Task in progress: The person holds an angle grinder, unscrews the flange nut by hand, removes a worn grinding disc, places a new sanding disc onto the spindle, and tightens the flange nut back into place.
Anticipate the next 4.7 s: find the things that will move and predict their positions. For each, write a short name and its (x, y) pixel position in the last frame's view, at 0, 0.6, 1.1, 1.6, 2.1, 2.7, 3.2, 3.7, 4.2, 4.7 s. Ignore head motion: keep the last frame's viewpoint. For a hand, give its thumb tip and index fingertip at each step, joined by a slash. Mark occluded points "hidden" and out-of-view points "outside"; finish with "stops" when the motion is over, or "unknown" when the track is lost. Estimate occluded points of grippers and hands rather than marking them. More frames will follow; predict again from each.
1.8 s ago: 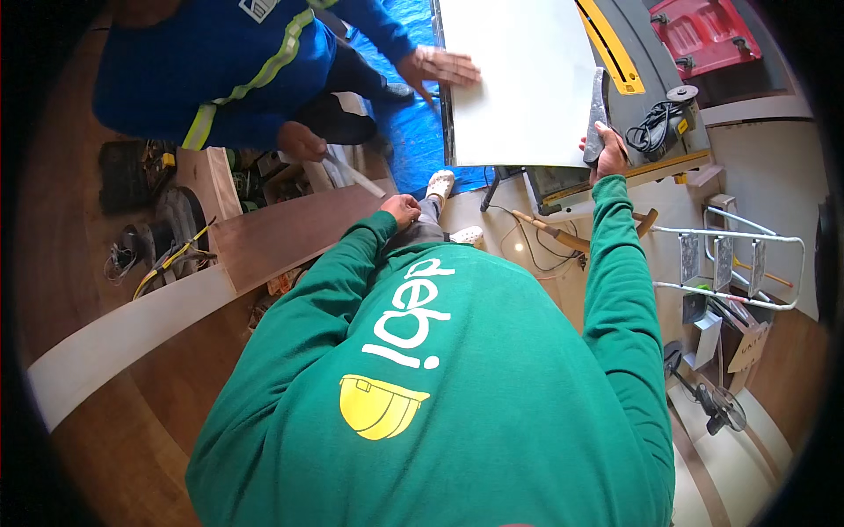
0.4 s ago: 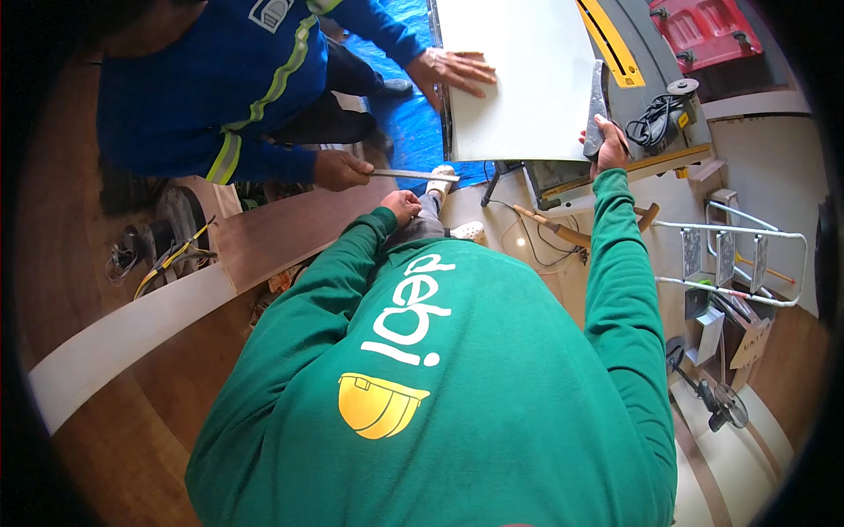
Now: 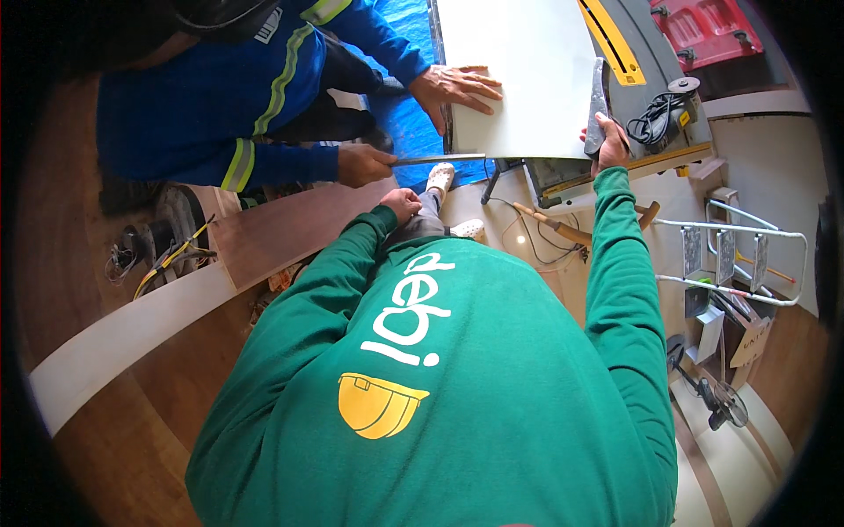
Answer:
white laminated panel with hinge: (518, 71) (518, 71) (518, 71) (518, 71) (518, 71) (518, 71) (517, 66) (517, 51) (538, 69) (554, 96)
long sanding block: (597, 107) (598, 108) (598, 107) (598, 108) (597, 108) (596, 107) (598, 109) (658, 189) (623, 285) (618, 288)
left hand: (420, 206)/(418, 206) (421, 206)/(418, 207) (423, 205)/(419, 204) (424, 206)/(420, 205) (428, 204)/(424, 202) (442, 215)/(438, 194) (455, 172)/(448, 152) (451, 127)/(451, 127) (473, 155)/(474, 154) (508, 196)/(505, 200)
right hand: (600, 117)/(595, 115) (601, 115)/(595, 115) (601, 115)/(595, 115) (600, 116)/(595, 115) (600, 116)/(595, 116) (599, 116)/(594, 115) (599, 114)/(593, 114) (659, 207)/(644, 190) (619, 298)/(615, 285) (615, 299)/(611, 286)

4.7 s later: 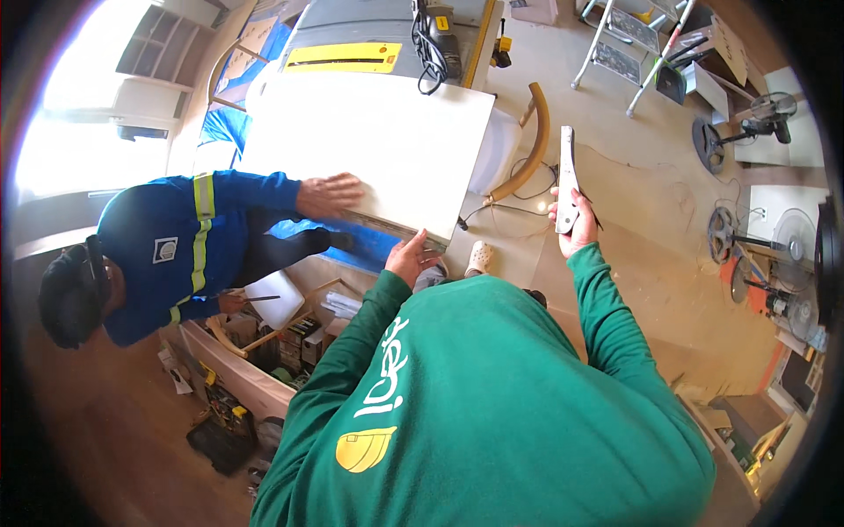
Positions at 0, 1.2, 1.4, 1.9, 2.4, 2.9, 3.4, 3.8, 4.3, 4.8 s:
white laminated panel with hinge: (367, 142) (395, 178) (394, 181) stops
long sanding block: (567, 180) (457, 278) (461, 254) (469, 247) (469, 255) (461, 277) (473, 243) (483, 232) (471, 249) (461, 280)
left hand: (423, 230)/(428, 233) (473, 133)/(475, 97) stops
right hand: (574, 191)/(563, 185) (460, 295)/(456, 288) (467, 271)/(464, 262) (473, 262)/(468, 253) (472, 276)/(465, 273) (465, 293)/(461, 286) (474, 270)/(469, 266) (486, 257)/(482, 251) (473, 272)/(468, 264) (466, 288)/(463, 282)

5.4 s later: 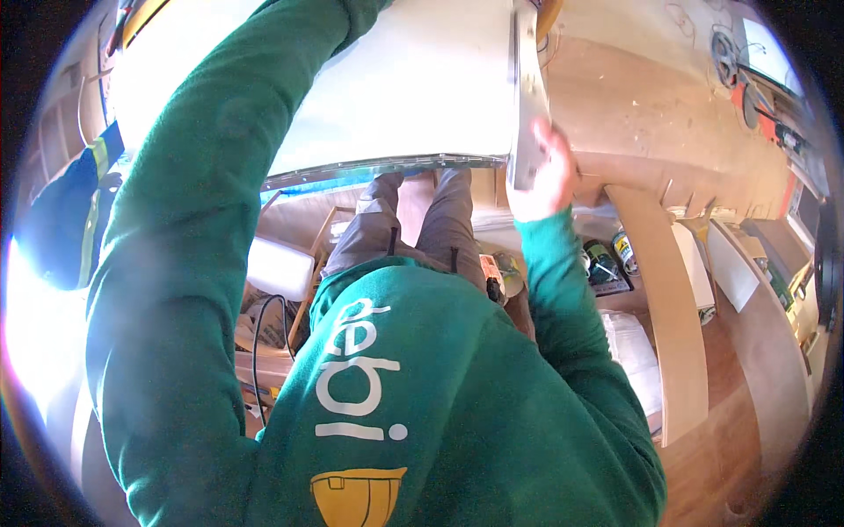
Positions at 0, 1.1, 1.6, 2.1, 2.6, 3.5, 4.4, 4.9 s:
long sanding block: (527, 99) (523, 104) (520, 128) (524, 156) (530, 82) (552, 130) (501, 170) (503, 161)
right hand: (550, 132)/(529, 123) (542, 140)/(525, 132) (538, 153)/(523, 146) (536, 177)/(519, 167) (547, 108)/(532, 100) (565, 163)/(549, 116) (521, 186)/(484, 167) (521, 187)/(497, 149)

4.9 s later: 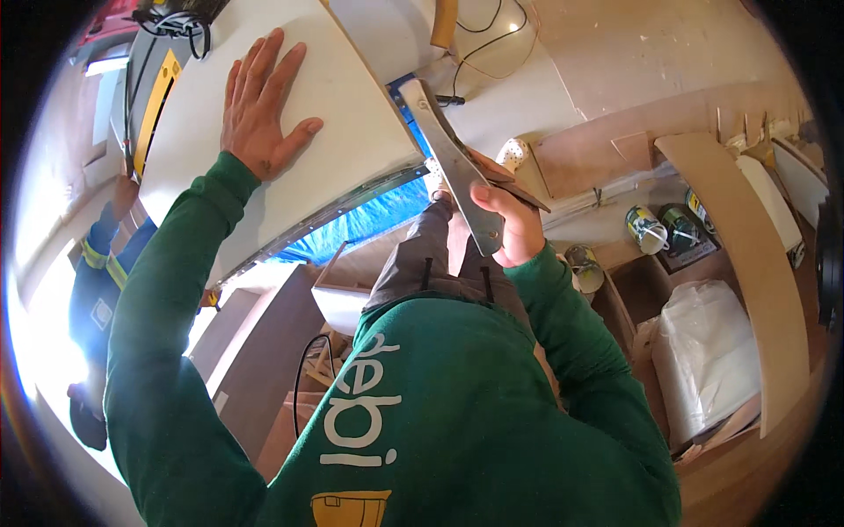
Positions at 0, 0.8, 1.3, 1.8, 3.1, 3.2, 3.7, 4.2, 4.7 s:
long sanding block: (455, 165) (433, 98) (446, 109) (465, 157) (461, 142) (441, 84) (434, 59) (446, 88) (460, 130)
right hand: (477, 186)/(453, 154) (451, 130)/(440, 104) (469, 134)/(457, 119) (481, 174)/(466, 145) (479, 149)/(465, 140) (469, 108)/(456, 102) (456, 80)/(449, 73) (471, 113)/(460, 103) (479, 143)/(463, 130)

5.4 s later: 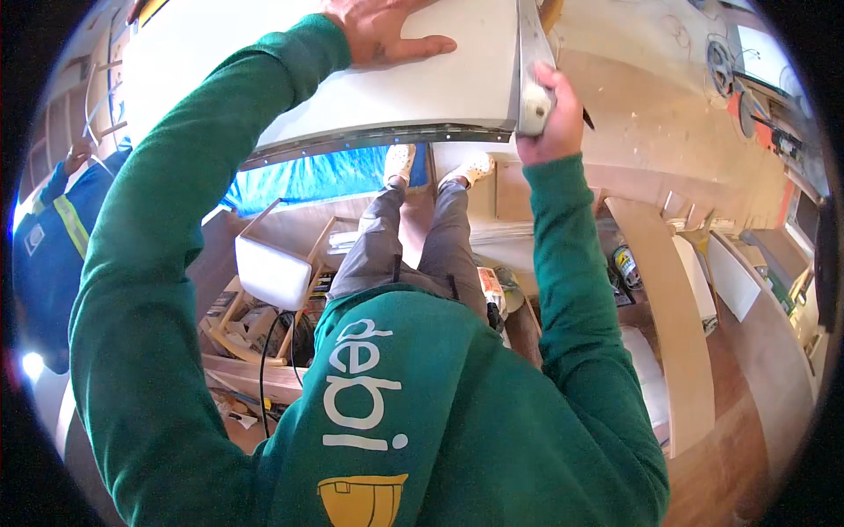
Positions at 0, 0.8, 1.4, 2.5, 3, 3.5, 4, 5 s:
long sanding block: (534, 63) (527, 93) (510, 94) (578, 48) (667, 121) outside outside outside
right hand: (546, 71)/(530, 64) (543, 107)/(527, 100) (524, 131)/(510, 116) (598, 77)/(559, 50) (669, 157)/(640, 106) (595, 41)/(577, 8) outside outside

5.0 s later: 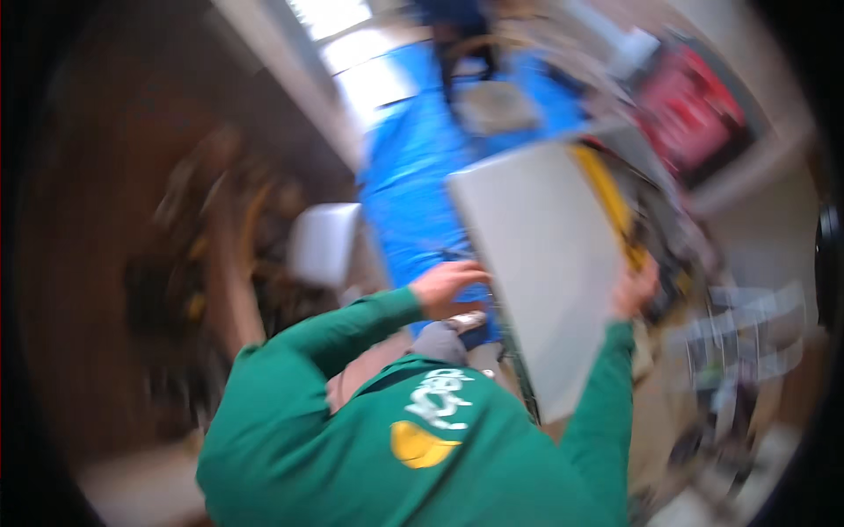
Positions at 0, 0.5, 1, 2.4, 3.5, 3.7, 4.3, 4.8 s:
white laminated panel with hinge: (547, 263) (547, 263) (547, 263) (547, 263) (554, 274) (567, 272) (622, 258) (559, 280)
left hand: (479, 307)/(491, 281) (437, 369)/(436, 342) (258, 422)/(284, 407) outside (499, 177)/(484, 158) (495, 192)/(475, 173) (559, 139)/(542, 106) (489, 140)/(481, 123)
right hand: (623, 261)/(640, 257) (614, 316)/(628, 299) (543, 320)/(555, 299) (515, 477)/(522, 481) (600, 389)/(595, 385) (602, 384)/(593, 381) (640, 412)/(625, 411) (615, 416)/(610, 407)

